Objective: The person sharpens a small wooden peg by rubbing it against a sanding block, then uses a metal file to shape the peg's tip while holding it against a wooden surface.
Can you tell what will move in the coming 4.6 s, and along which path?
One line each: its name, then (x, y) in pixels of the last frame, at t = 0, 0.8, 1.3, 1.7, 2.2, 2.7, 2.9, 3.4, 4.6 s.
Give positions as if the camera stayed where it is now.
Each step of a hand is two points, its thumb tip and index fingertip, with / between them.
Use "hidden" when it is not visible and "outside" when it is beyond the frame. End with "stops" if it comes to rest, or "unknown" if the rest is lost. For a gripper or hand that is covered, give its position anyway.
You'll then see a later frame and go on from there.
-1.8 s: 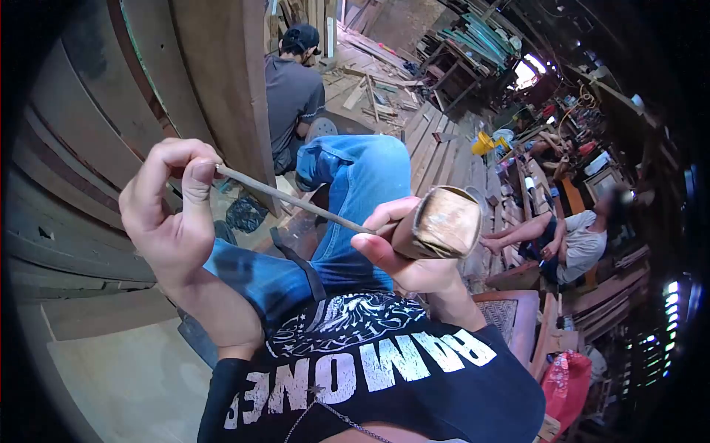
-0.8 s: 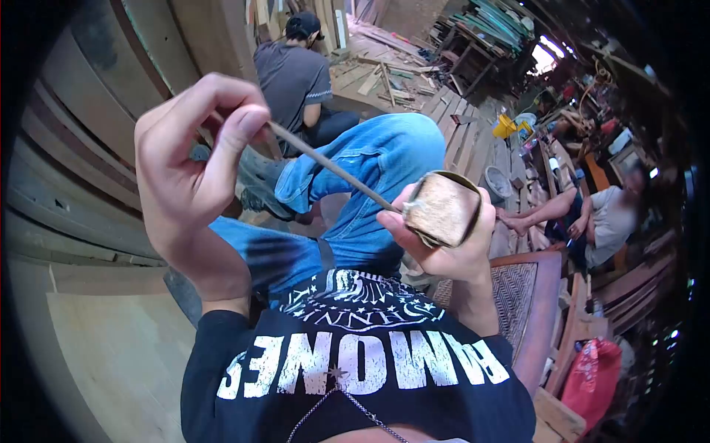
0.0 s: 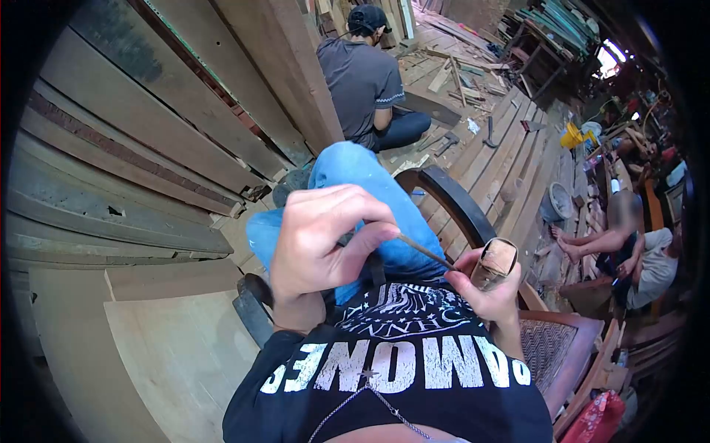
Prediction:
thin wooden peg: (419, 248) (328, 136) (319, 145) (331, 141) (325, 146) (296, 180) (296, 201) (286, 202) (263, 198)
sandpaper-wrapped wooden block: (493, 266) (392, 138) (410, 118) (393, 114) (390, 117) (386, 144) (396, 144) (403, 139) (424, 159)
left hand: (400, 226)/(384, 222) (334, 136)/(328, 133) (306, 137)/(312, 149) (316, 132)/(324, 141) (315, 138)/(322, 150) (295, 173)/(303, 184) (285, 189)/(292, 199) (276, 193)/(286, 201) (261, 193)/(274, 202)
right hand: (445, 281)/(457, 270) (365, 163)/(370, 159) (396, 133)/(398, 131) (381, 132)/(384, 133) (379, 135)/(382, 134) (372, 166)/(377, 163) (380, 165)/(384, 162) (386, 160)/(388, 156) (428, 168)/(430, 158)

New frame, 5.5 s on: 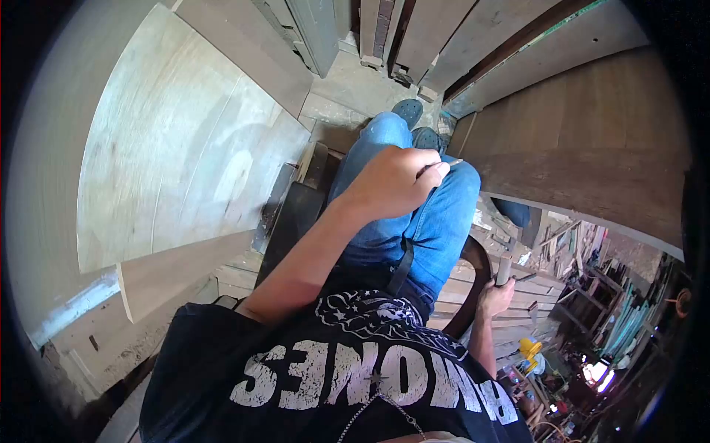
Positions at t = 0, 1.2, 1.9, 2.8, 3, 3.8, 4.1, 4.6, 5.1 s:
thin wooden peg: (437, 169) (442, 159) (441, 149) (390, 94) (363, 86) (360, 79) (376, 81) (356, 80) (373, 78)
sandpaper-wrapped wooden block: (503, 274) (501, 273) (500, 273) (443, 124) (387, 89) (385, 82) (404, 86) (383, 77) (413, 84)
left hand: (441, 169)/(430, 176) (446, 160)/(436, 174) (442, 154)/(435, 165) (391, 99)/(399, 101) (367, 90)/(380, 92) (364, 89)/(368, 88) (374, 91)/(375, 73) (358, 84)/(358, 64) (368, 88)/(367, 70)
right hand: (495, 278)/(507, 281) (494, 279)/(506, 280) (492, 279)/(505, 280) (423, 150)/(447, 116) (385, 124)/(404, 55) (389, 112)/(391, 50) (406, 99)/(422, 49) (386, 97)/(401, 40) (415, 89)/(435, 51)

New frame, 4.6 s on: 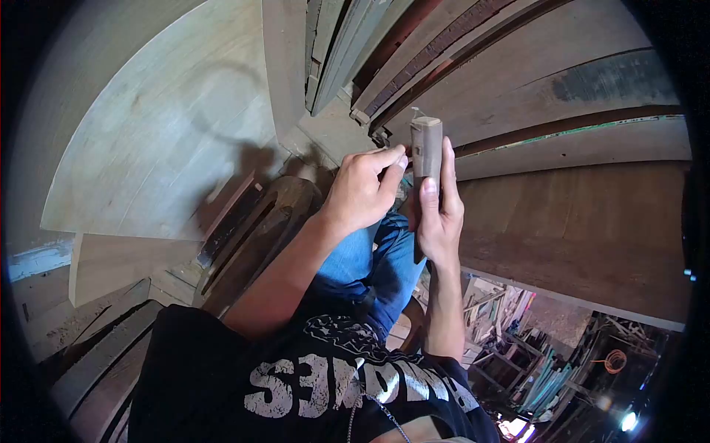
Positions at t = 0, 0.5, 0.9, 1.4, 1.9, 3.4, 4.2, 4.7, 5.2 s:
thin wooden peg: (402, 155) (411, 157) (404, 161) (416, 164) (407, 155) (416, 168) (425, 176) (403, 164) (418, 160)
sandpaper-wrapped wooden block: (426, 164) (441, 174) (424, 164) (460, 163) (433, 159) (443, 151) (467, 151) (423, 166) (477, 168)
left hand: (405, 160)/(405, 143) (407, 165)/(406, 148) (403, 165)/(403, 154) (411, 169)/(415, 155) (403, 166)/(405, 152) (421, 174)/(418, 166) (416, 177)/(420, 168) (403, 165)/(408, 156) (404, 165)/(408, 156)
right hand: (426, 180)/(446, 141) (448, 182)/(460, 154) (418, 181)/(442, 147) (455, 173)/(474, 146) (430, 177)/(450, 140) (441, 176)/(452, 143) (460, 165)/(478, 136) (416, 194)/(432, 159) (468, 185)/(492, 153)

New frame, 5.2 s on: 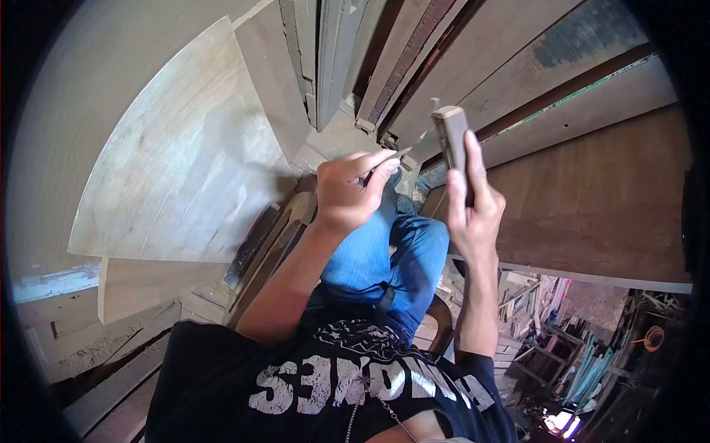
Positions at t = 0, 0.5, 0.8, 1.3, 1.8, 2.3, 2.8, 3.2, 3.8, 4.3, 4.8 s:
thin wooden peg: (399, 154) (417, 175) (399, 166) (404, 169) (391, 162) (392, 160) (401, 169) (387, 156) (375, 153) (379, 154) hidden
sandpaper-wrapped wooden block: (456, 151) (450, 151) (446, 162) (467, 144) (414, 166) (462, 152) (436, 134) (449, 158) (398, 168) (396, 158) (400, 148)
left hand: (387, 162)/(388, 152) (406, 177)/(406, 165) (395, 166)/(397, 160) (396, 169)/(400, 169) (390, 166)/(390, 160) (386, 162)/(390, 157) (394, 168)/(398, 166) (385, 160)/(394, 175) (374, 154)/(376, 167) (375, 155)/(372, 171) (376, 153)/(378, 173)
right hand: (450, 170)/(468, 132) (449, 165)/(459, 137) (441, 183)/(456, 144) (464, 159)/(477, 128) (410, 192)/(418, 157) (455, 172)/(471, 137) (433, 159)/(444, 122) (445, 181)/(462, 143) (384, 194)/(408, 155) (387, 183)/(409, 143) (392, 175)/(413, 138)

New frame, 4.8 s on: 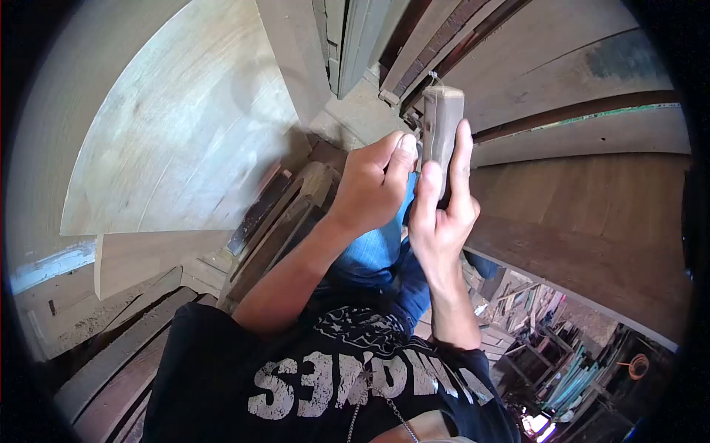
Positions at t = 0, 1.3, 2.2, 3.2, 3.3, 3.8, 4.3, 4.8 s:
thin wooden peg: hidden hidden (423, 146) (432, 157) (431, 156) (438, 166) stops
sandpaper-wrapped wooden block: (439, 138) (462, 165) (460, 162) (467, 170) (462, 170) (471, 170) (470, 188) (472, 183)
left hand: (409, 140)/(408, 161) (414, 141)/(403, 185) (420, 154)/(409, 163) (425, 164)/(420, 160) (423, 165)/(419, 158) (425, 174)/(425, 168) (422, 168)/(419, 160) (427, 173)/(423, 165)
right hand: (425, 169)/(455, 128) (451, 197)/(493, 152) (454, 194)/(469, 149) (451, 196)/(474, 157) (449, 196)/(471, 155) (457, 200)/(475, 160) (453, 213)/(479, 176) (455, 208)/(481, 171)

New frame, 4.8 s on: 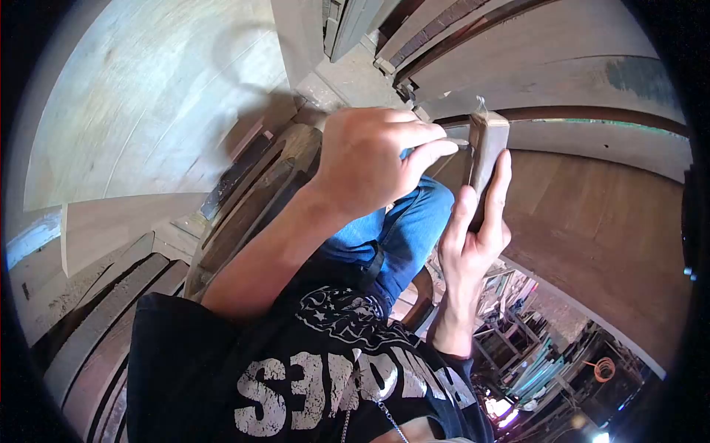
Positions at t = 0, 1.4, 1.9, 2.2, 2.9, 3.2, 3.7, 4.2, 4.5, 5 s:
thin wooden peg: (453, 142) (448, 143) (442, 141) (441, 143) (435, 143) (434, 135) (443, 139) (452, 125) (452, 120) (446, 122)
sandpaper-wrapped wooden block: (485, 165) (481, 169) (474, 173) (475, 174) (472, 171) (467, 172) (491, 170) (490, 171) (491, 161) (480, 153)
left hand: (440, 147)/(437, 136) (439, 145)/(434, 135) (434, 144)/(432, 133) (438, 144)/(431, 135) (423, 136)/(419, 132) (425, 130)/(416, 136) (440, 151)/(438, 132) (438, 133)/(440, 119) (431, 128)/(436, 116) (431, 129)/(431, 121)
right hand: (463, 189)/(495, 154) (459, 190)/(493, 157) (452, 193)/(487, 158) (455, 192)/(491, 157) (457, 189)/(498, 152) (448, 188)/(488, 154) (466, 188)/(518, 162) (465, 194)/(519, 167) (464, 185)/(523, 157) (454, 182)/(495, 147)

